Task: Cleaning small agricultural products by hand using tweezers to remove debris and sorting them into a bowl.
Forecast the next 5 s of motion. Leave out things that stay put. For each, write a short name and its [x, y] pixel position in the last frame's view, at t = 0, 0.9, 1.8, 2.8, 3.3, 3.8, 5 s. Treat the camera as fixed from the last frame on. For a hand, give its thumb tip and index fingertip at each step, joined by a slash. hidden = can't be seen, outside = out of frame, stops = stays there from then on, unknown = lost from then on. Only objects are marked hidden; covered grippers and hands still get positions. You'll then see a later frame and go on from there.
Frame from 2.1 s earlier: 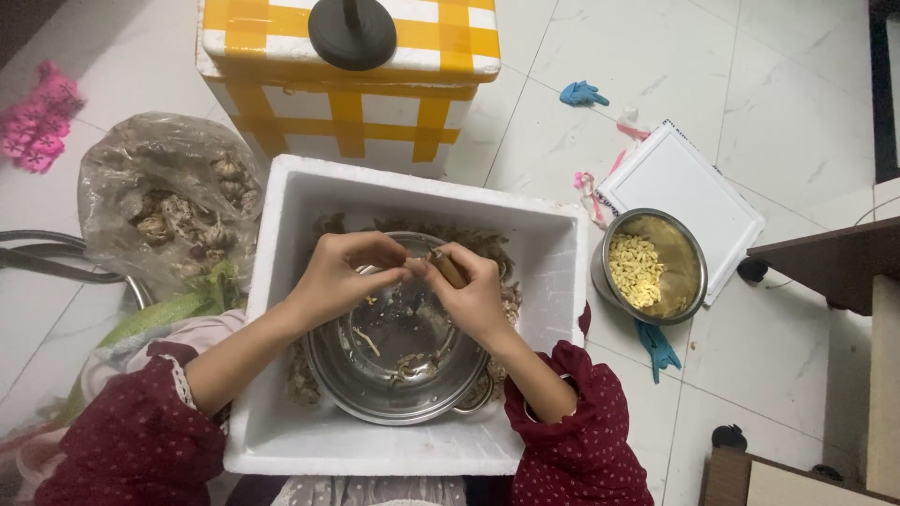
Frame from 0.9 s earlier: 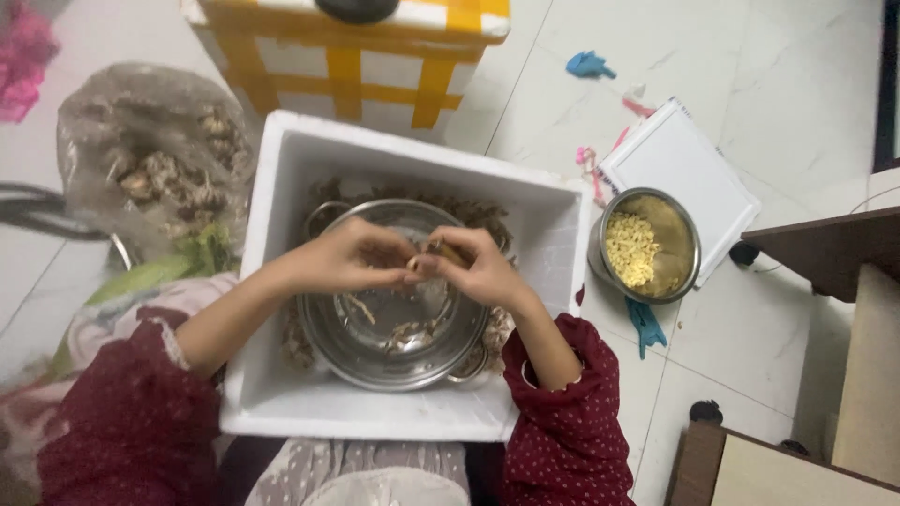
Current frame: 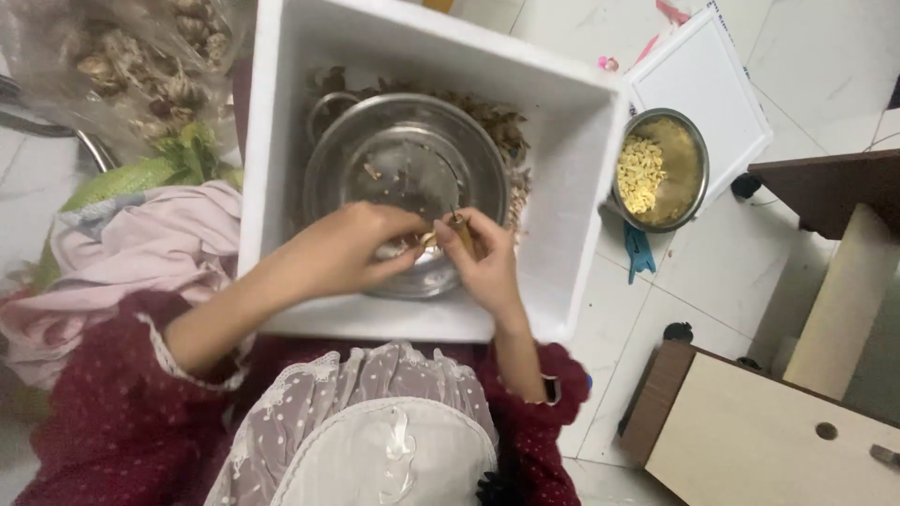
small wooden-handled knife: [461, 232] [454, 239] [449, 247] [450, 253] [473, 244] [469, 242] [420, 246]
garlic clove: [427, 239] [428, 246] [424, 254] [431, 274] [447, 262] [430, 245] [404, 230]
left hand: [410, 254]/[419, 237] [415, 269]/[422, 239] [411, 268]/[424, 249] [419, 282]/[432, 279] [408, 272]/[418, 259] [418, 260]/[426, 236] [398, 243]/[402, 217]
right hand: [435, 228]/[437, 229] [435, 235]/[431, 248] [424, 241]/[425, 248] [436, 259]/[432, 265] [461, 247]/[451, 253] [444, 239]/[443, 240] [424, 253]/[412, 223]

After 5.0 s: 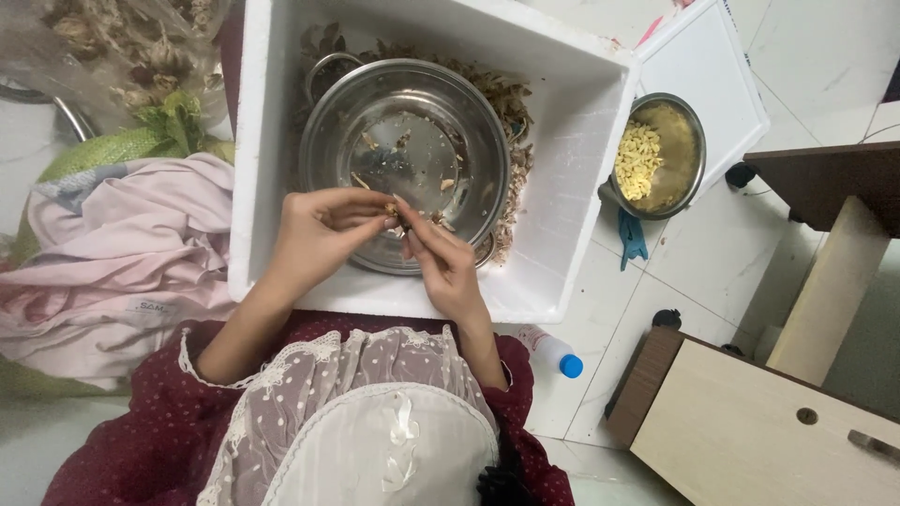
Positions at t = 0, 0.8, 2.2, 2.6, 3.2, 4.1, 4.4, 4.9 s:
left hand: [385, 226]/[388, 199] [390, 233]/[392, 207] [386, 208]/[386, 194] [381, 205]/[384, 192] [382, 209]/[386, 195] [376, 204]/[384, 192] [384, 214]/[385, 185] [387, 220]/[385, 180]
right hand: [412, 236]/[399, 205] [425, 238]/[412, 208] [415, 238]/[404, 203] [418, 238]/[406, 203] [419, 239]/[403, 208] [434, 228]/[419, 198] [427, 230]/[415, 197] [420, 232]/[414, 199]

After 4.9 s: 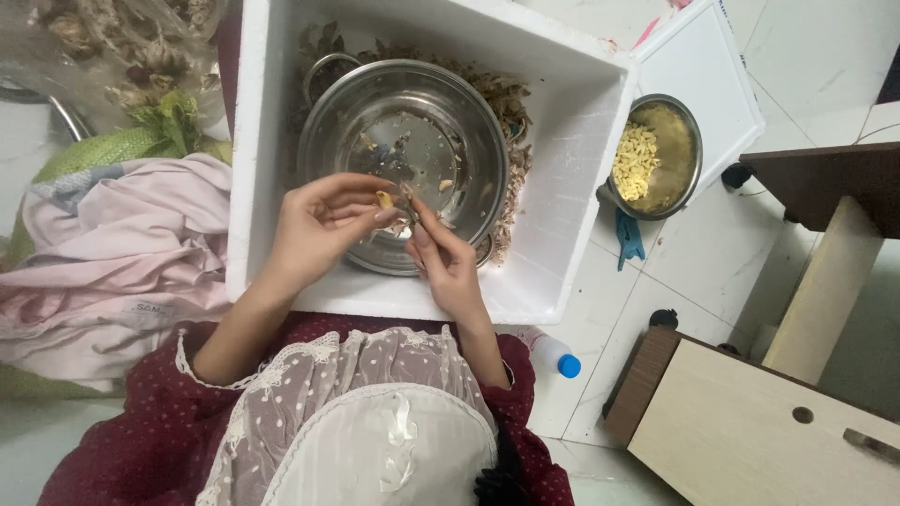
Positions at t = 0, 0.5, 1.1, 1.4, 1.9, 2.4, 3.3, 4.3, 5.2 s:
small wooden-handled knife: [415, 222] [427, 222] [446, 227] [440, 239] [658, 260] [597, 214] [455, 166] [436, 178] [432, 176]
garlic clove: [385, 201] [386, 199] [384, 199] [410, 226] [626, 226] hidden hidden hidden hidden
left hand: [386, 219]/[384, 179] [387, 217]/[393, 175] [382, 211]/[379, 158] [400, 244]/[417, 184] [401, 240]/[414, 180] [374, 181]/[344, 127] [360, 178]/[335, 131] [364, 184]/[346, 139] unknown
right hand: [420, 231]/[414, 198] [433, 222]/[425, 190] [424, 221]/[434, 189] [408, 234]/[415, 219] [644, 226]/[639, 225] [579, 206]/[578, 178] [459, 186]/[455, 163] [446, 198]/[439, 181] [431, 194]/[427, 175]

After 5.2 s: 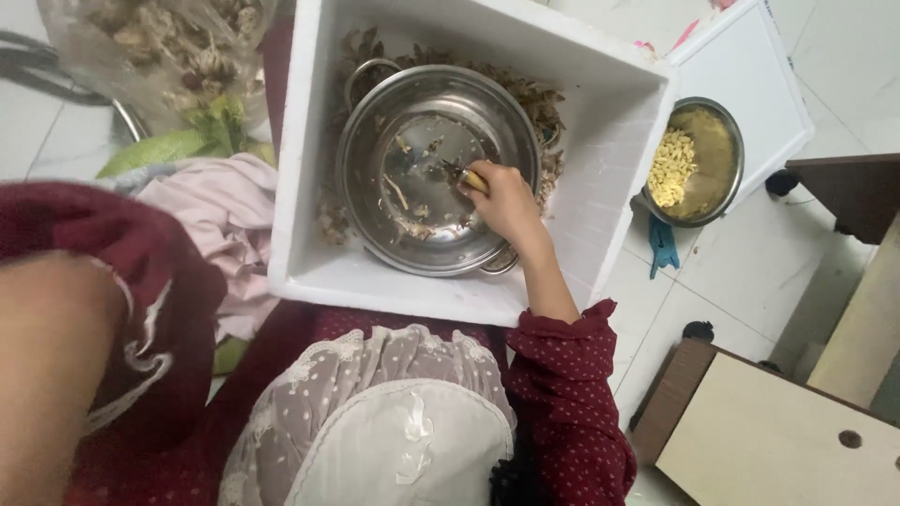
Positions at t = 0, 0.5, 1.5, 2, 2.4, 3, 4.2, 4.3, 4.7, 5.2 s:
small wooden-handled knife: [471, 179] [488, 178] [511, 169] [519, 150] [505, 161] [494, 159] [494, 168] [494, 168] [488, 155] [494, 152]
garlic clove: hidden hidden [490, 152] [486, 149] [481, 135] [483, 137] [473, 135] [474, 134] [480, 131] [488, 129]
right hand: [470, 196]/[466, 178] [493, 196]/[483, 177] [485, 162]/[499, 138] [501, 153]/[508, 119] [494, 162]/[500, 124] [489, 165]/[486, 132] [482, 167]/[481, 132] [482, 166]/[481, 132] [494, 159]/[486, 126] [498, 155]/[493, 123]

